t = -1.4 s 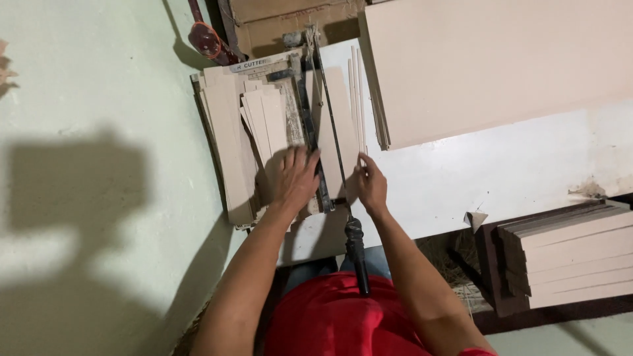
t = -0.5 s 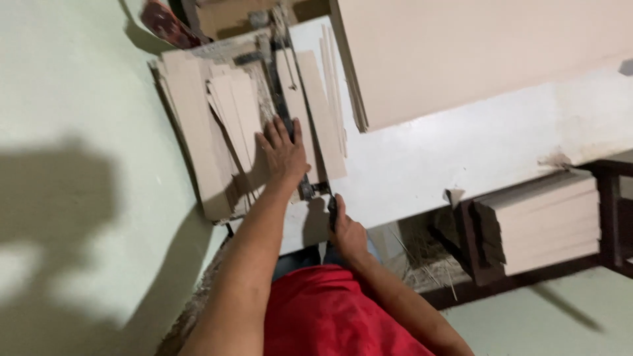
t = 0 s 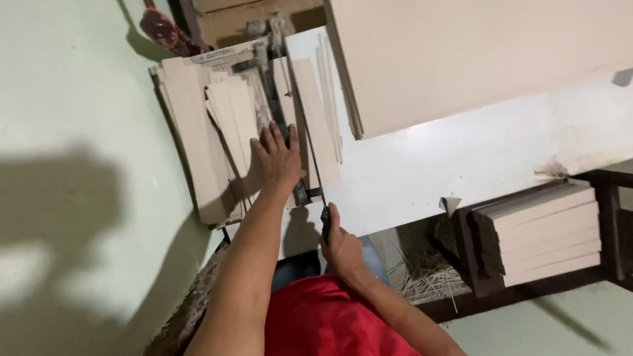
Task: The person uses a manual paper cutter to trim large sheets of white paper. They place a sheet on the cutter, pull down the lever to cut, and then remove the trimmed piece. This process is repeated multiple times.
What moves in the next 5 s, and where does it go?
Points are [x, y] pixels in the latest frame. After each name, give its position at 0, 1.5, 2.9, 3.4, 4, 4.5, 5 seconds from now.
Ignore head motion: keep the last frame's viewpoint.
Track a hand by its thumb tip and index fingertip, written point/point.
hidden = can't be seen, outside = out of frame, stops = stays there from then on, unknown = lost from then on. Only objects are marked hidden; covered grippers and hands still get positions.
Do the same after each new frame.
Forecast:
paper cutter lever with black handle: [310, 148] [315, 167] [310, 152] [310, 157] stops
narrow off-white paper piece: [318, 121] [303, 137] [292, 117] [267, 131] [247, 138] hidden hidden
off-white paper strip: [291, 117] [242, 131] [238, 120] hidden hidden hidden hidden
left hand: [303, 172]/[290, 126] [275, 182]/[279, 173] [306, 168]/[290, 122] [289, 194]/[287, 197] [262, 151]/[237, 122] [366, 101]/[351, 77] [370, 109]/[358, 110]
right hand: [323, 234]/[331, 203] [326, 180]/[328, 166] [318, 244]/[334, 203] [345, 234]/[345, 206] [421, 136]/[428, 136] [437, 100]/[430, 109] [436, 89]/[428, 104]

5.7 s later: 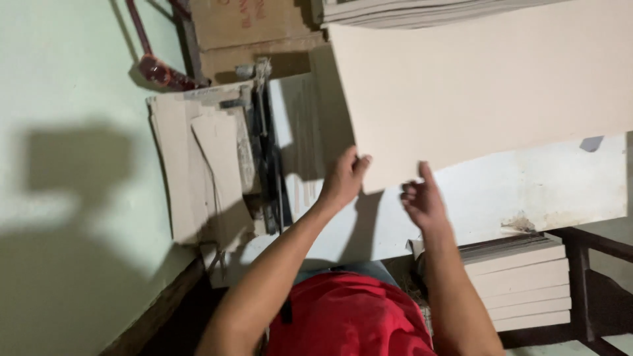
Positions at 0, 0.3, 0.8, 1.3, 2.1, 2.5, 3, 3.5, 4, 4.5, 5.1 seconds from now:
paper cutter lever with black handle: [277, 198] [277, 198] [277, 198] [277, 198] [282, 178] [275, 198] [285, 198] [285, 198] [285, 168] [287, 196] [287, 196]
large off-white paper sheet: [490, 91] [468, 129] [426, 152] [396, 144] [380, 150] [380, 150] [420, 151] [408, 141] [420, 141] [420, 141] [412, 140]
off-white paper strip: hidden hidden hidden hidden [273, 149] [272, 152] [231, 164] [229, 155] [229, 155] [229, 155] hidden
off-white paper strip: hidden hidden hidden hidden hidden hidden hidden hidden [273, 146] [267, 166] [204, 169]
left hand: [364, 160]/[362, 162] [288, 197]/[290, 189] [245, 222]/[247, 217] [271, 187]/[263, 161] [275, 199]/[267, 156] [275, 200]/[292, 176] [238, 214]/[245, 212] [276, 197]/[266, 155] [275, 194]/[267, 154] [261, 205]/[264, 205] [277, 194]/[266, 156]
right hand: [422, 162]/[412, 181] [391, 202]/[395, 207] [334, 218]/[336, 225] [322, 203]/[320, 214] [279, 263]/[292, 236] [267, 266]/[293, 233] [364, 206]/[364, 215] [325, 199]/[327, 213] [292, 256]/[299, 228] [352, 202]/[369, 206] [342, 198]/[341, 206]

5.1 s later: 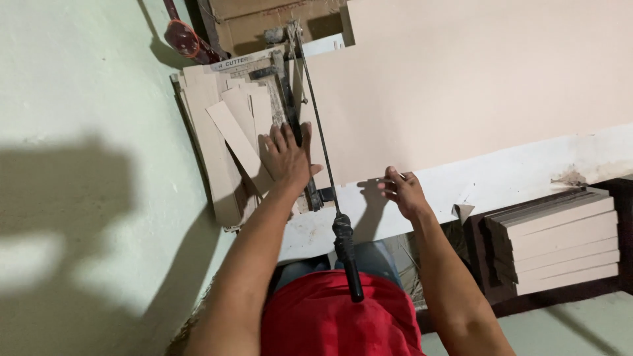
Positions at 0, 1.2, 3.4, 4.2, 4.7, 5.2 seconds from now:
paper cutter lever with black handle: [328, 170] [328, 170] [328, 170] [328, 170] [327, 146] [333, 168]
large off-white paper sheet: [470, 94] [478, 91] [481, 101] [474, 97] stops
off-white paper strip: hidden hidden [271, 147] [267, 128] stops
left hand: [322, 168]/[307, 127] [317, 192]/[309, 203] [296, 205]/[294, 211] [318, 172]/[298, 138] [320, 173]/[306, 126] [315, 184]/[333, 150]
right hand: [389, 167]/[387, 176] [404, 169]/[417, 173] [418, 165]/[415, 175] [351, 210]/[360, 192] [340, 245]/[346, 211] [339, 253]/[358, 207]

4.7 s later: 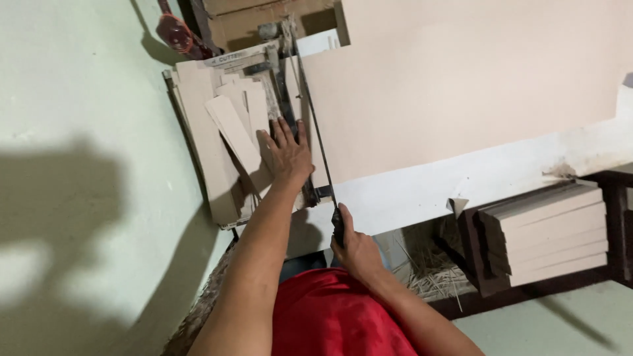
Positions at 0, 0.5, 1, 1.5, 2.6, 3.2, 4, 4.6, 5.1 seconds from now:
paper cutter lever with black handle: [320, 143] [326, 164] [324, 164] [324, 164] [324, 164] [324, 164] [324, 164] [320, 150] [324, 167]
large off-white paper sheet: [465, 89] [465, 89] [470, 100] [446, 95] [453, 92] [464, 96] [441, 101] [441, 101] [450, 101]
off-white paper strip: [305, 117] [307, 119] [251, 149] [248, 142] [248, 142] hidden hidden hidden hidden
off-white paper strip: hidden hidden hidden hidden [295, 142] [257, 145] [252, 138] [252, 138] hidden
off-white paper strip: hidden hidden hidden hidden hidden hidden hidden [303, 121] [254, 137]
left hand: [314, 171]/[299, 124] [309, 182]/[327, 147] [281, 200]/[283, 199] [311, 170]/[296, 136] [306, 205]/[301, 213] [281, 200]/[282, 196] [310, 171]/[296, 134] [309, 173]/[308, 129] [286, 200]/[286, 202]
right hand: [335, 242]/[340, 208] [335, 249]/[352, 203] [411, 169]/[416, 175] [376, 167]/[370, 185] [325, 181]/[321, 164] [413, 165]/[415, 177] [368, 183]/[368, 192] [330, 245]/[346, 205] [404, 161]/[405, 171]

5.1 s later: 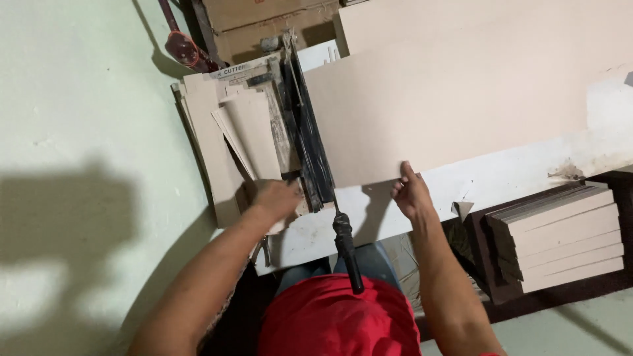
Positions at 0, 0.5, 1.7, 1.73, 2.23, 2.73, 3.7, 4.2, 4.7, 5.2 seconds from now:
paper cutter lever with black handle: [327, 173] [327, 173] [322, 139] [323, 139] [328, 172] [328, 172] [325, 156] [327, 173] [327, 173] [321, 151]
large off-white paper sheet: [450, 104] [432, 109] [437, 101] [437, 101] [437, 101] [421, 113] [428, 102] [432, 101] [409, 110] [418, 106]
off-white paper strip: hidden hidden [310, 126] [309, 124] [306, 140] [253, 138] [253, 138] hidden hidden hidden
off-white paper strip: hidden hidden hidden hidden hidden hidden [309, 126] [272, 142] [259, 136] [259, 136]
left hand: [291, 205]/[292, 207] [321, 174]/[305, 135] [316, 183]/[304, 137] [316, 183]/[304, 137] [300, 165]/[295, 175] [306, 176]/[301, 156] [318, 179]/[310, 133] [300, 204]/[299, 210] [318, 175]/[303, 133] [317, 178]/[303, 132]
right hand: [407, 164]/[409, 174] [380, 173]/[376, 182] [337, 236]/[344, 207] [338, 236]/[344, 208] [396, 173]/[406, 177] [390, 175]/[392, 180] [335, 245]/[348, 208] [413, 155]/[420, 165] [389, 170]/[386, 179] [336, 241]/[343, 208]

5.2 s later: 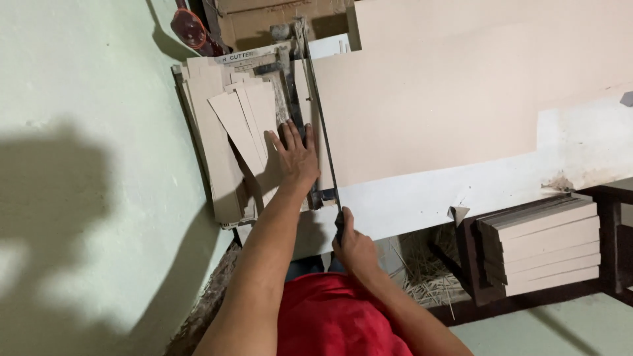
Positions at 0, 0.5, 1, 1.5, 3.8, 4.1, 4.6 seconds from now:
paper cutter lever with black handle: [326, 146] [324, 140] [332, 171] stops
large off-white paper sheet: [425, 109] [425, 109] [425, 109] [412, 115] [538, 156] [478, 120] [464, 112]
off-white paper strip: [312, 121] [311, 122] [298, 136] [262, 126] [263, 137] [271, 132] [268, 128]
left hand: [318, 173]/[307, 125] [318, 173]/[307, 124] [315, 194]/[308, 200] [310, 167]/[311, 138] [292, 170]/[251, 149] [290, 167]/[256, 146] [282, 162]/[248, 140]
right hand: [337, 238]/[345, 205] [339, 234]/[346, 203] [396, 167]/[403, 171] [386, 174]/[385, 181] outside [503, 92]/[513, 80] [435, 170]/[437, 181]

